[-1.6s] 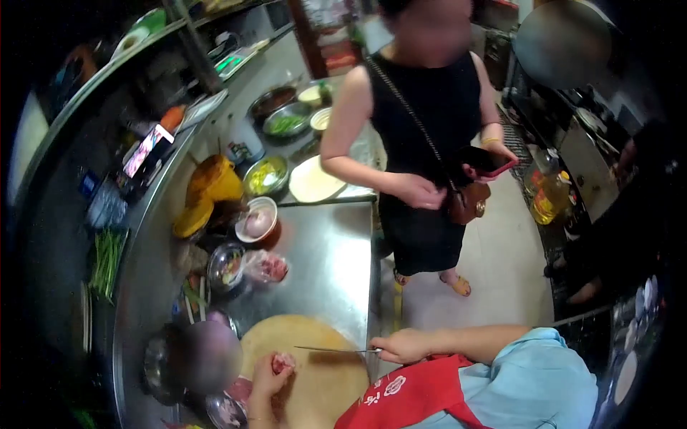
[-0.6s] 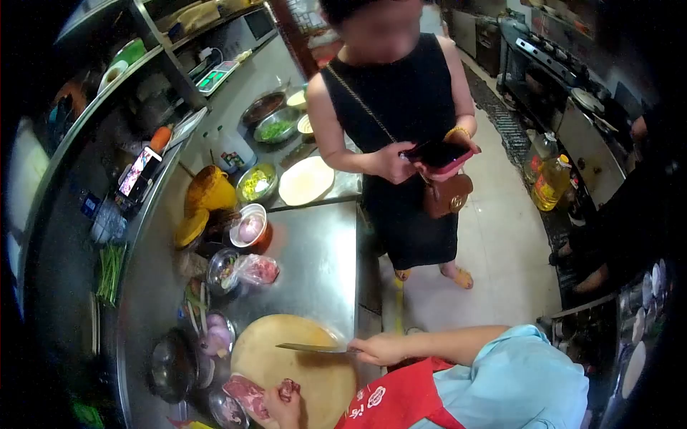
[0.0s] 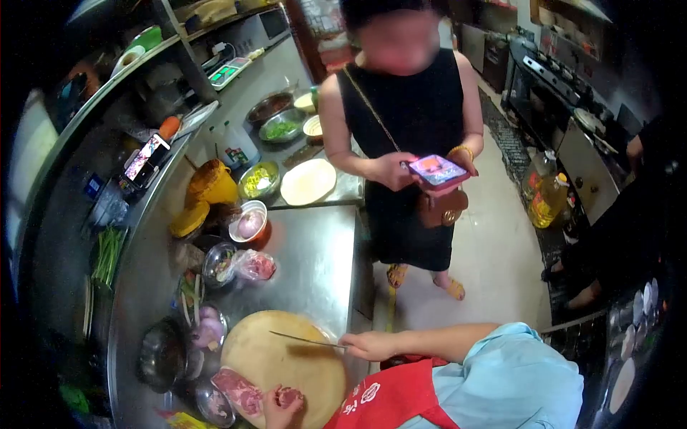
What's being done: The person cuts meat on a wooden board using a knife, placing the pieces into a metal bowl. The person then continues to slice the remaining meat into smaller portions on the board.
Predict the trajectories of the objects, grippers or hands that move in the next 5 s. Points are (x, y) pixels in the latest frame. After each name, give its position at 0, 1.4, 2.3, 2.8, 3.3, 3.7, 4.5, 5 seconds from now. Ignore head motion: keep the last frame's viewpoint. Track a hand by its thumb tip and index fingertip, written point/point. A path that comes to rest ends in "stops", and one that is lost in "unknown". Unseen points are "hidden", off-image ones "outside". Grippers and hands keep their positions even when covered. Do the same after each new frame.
steel cleaver: (303, 339) (302, 341) (304, 337) (304, 335) (302, 340) (302, 340) (284, 372) (259, 382)
chunk of raw meat: (287, 397) (266, 374) (295, 405) (295, 406) (291, 404) (268, 363) (278, 367) (274, 367)
left hand: (299, 398)/(288, 388) (259, 373)/(257, 369) (299, 404)/(293, 397) (299, 404)/(289, 397) (290, 401)/(284, 395) (267, 362)/(262, 364) (295, 385)/(288, 377) (291, 385)/(287, 382)
right hand: (348, 350)/(342, 344) (350, 350)/(342, 342) (350, 348)/(342, 341) (348, 346)/(339, 339) (351, 349)/(343, 343) (350, 354)/(342, 343) (328, 368)/(323, 359) (295, 372)/(290, 368)

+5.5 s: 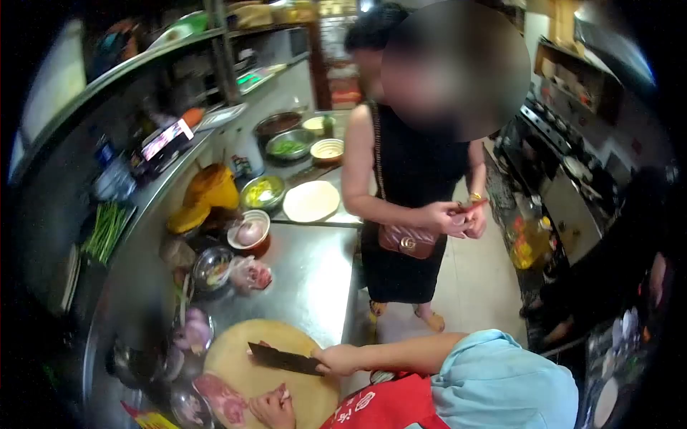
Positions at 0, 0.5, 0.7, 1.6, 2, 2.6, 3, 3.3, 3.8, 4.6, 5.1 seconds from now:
steel cleaver: (282, 359) (287, 354) (285, 356) (288, 355) (290, 405) (265, 407) (289, 382) (296, 356) (305, 377) (270, 389) (305, 390)
small piece of raw meat: (281, 393) (281, 390) (294, 399) (291, 403) (291, 401) (288, 402) (288, 402) (288, 400) (295, 394) (295, 398) (290, 399)
left hand: (286, 397)/(278, 389) (283, 393)/(280, 387) (299, 401)/(293, 393) (299, 419)/(285, 410) (301, 417)/(297, 406) (300, 414)/(296, 413) (300, 414)/(296, 411) (296, 411)/(289, 406) (300, 397)/(287, 395) (297, 401)/(290, 398) (301, 403)/(286, 399)
right hand: (321, 369)/(321, 362) (326, 368)/(326, 359) (328, 370)/(328, 360) (348, 377)/(338, 364) (341, 402)/(332, 394) (312, 404)/(303, 396) (328, 376)/(339, 380) (335, 366)/(331, 363) (356, 386)/(348, 375) (324, 394)/(317, 387) (352, 395)/(344, 385)

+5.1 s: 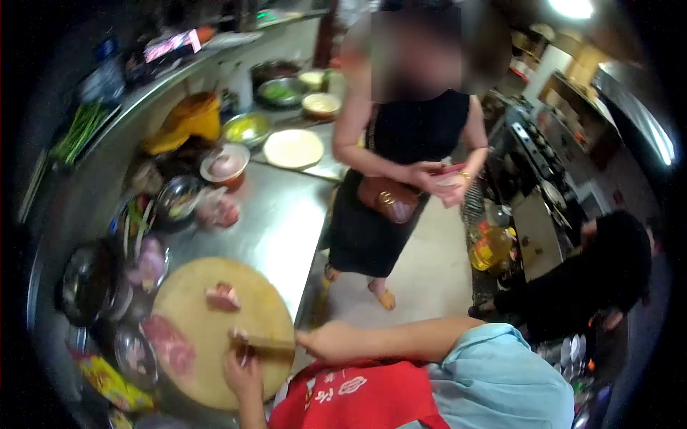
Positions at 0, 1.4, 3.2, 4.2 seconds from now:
steel cleaver: (263, 342) (222, 355) hidden (254, 274)
left hand: (253, 358)/(238, 351) (251, 369)/(243, 366) unknown
right hand: (314, 353)/(305, 341) (277, 365)/(273, 355) unknown

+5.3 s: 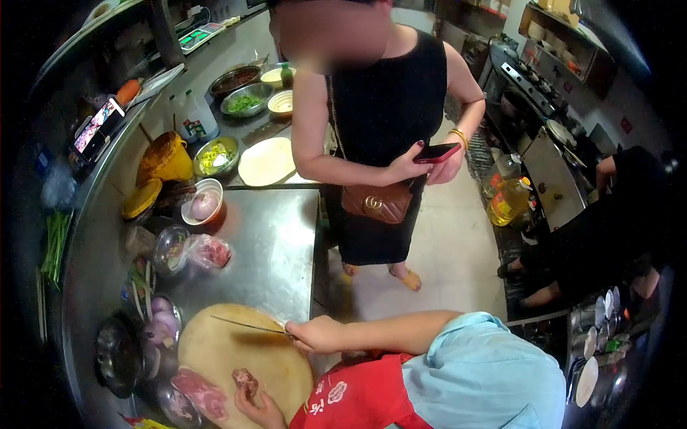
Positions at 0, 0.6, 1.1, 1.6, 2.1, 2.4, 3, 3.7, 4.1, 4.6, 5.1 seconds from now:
chunk of raw meat: (246, 382) (245, 380) (245, 377) (246, 377) (254, 367) (257, 360) (230, 373) (239, 386) (254, 404) (252, 404) (233, 387)
left hand: (259, 389)/(244, 386) (252, 387)/(244, 386) (253, 389)/(243, 385) (255, 384)/(246, 372) (267, 372)/(253, 360) (266, 363)/(255, 353) (214, 367)/(217, 363) (236, 386)/(223, 373) (255, 405)/(251, 392) (259, 406)/(250, 402) (223, 379)/(224, 377)

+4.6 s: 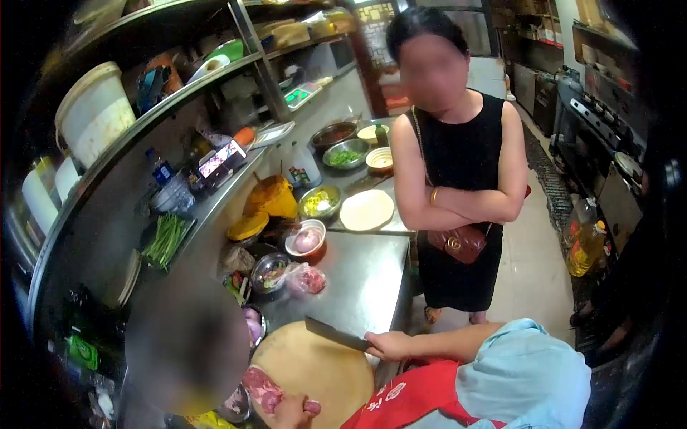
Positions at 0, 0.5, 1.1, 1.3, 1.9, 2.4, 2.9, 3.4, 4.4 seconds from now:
steel cleaver: (335, 334) (333, 334) (315, 364) (314, 383) (299, 378) (303, 374) (333, 359) (340, 358) (338, 355)
chunk of raw meat: (308, 406) (295, 391) (315, 379) (303, 380) (311, 370) (309, 368) (306, 356) stops
small piece of raw meat: hidden hidden hidden hidden hidden hidden (312, 394) (314, 395) (324, 406)
left hand: (313, 409)/(307, 405) (290, 381)/(291, 380) (306, 385)/(301, 386) (308, 394)/(295, 390) (306, 391)/(305, 386) (303, 389)/(304, 384) (310, 402)/(308, 398) (325, 389)/(313, 389) (329, 404)/(323, 403)
right hand: (369, 352)/(371, 342) (371, 350)/(371, 342) (359, 373)/(355, 363) (353, 385)/(350, 375) (340, 372)/(331, 364) (336, 370)/(334, 362) (369, 362)/(369, 356) (380, 367)/(378, 357) (378, 370)/(379, 361)

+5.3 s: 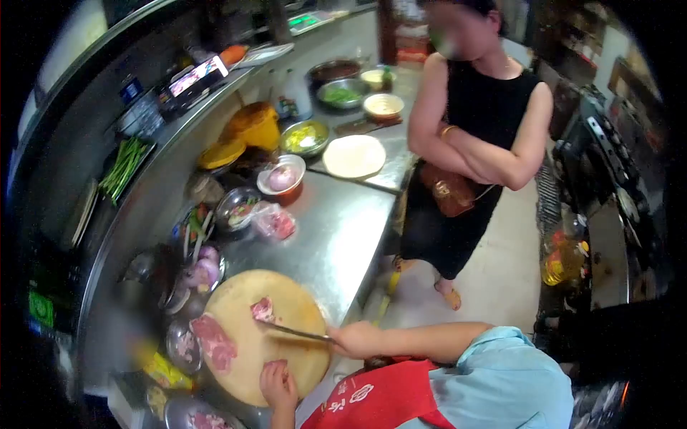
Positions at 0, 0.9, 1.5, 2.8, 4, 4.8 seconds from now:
steel cleaver: (292, 331) (292, 330) (256, 368) (282, 345) (295, 339) (264, 192)
small piece of raw meat: (283, 371) (275, 369) (270, 366) (271, 370) (271, 368) (271, 355)
left hand: (289, 374)/(284, 365) (277, 380)/(272, 369) (275, 381)/(271, 378) (273, 383)/(272, 378) (279, 369)/(273, 359) (278, 358)/(264, 346)
right hand: (334, 347)/(335, 337) (343, 357)/(338, 344) (301, 372)/(299, 364) (328, 366)/(328, 355) (331, 361)/(334, 350) (305, 282)/(307, 253)

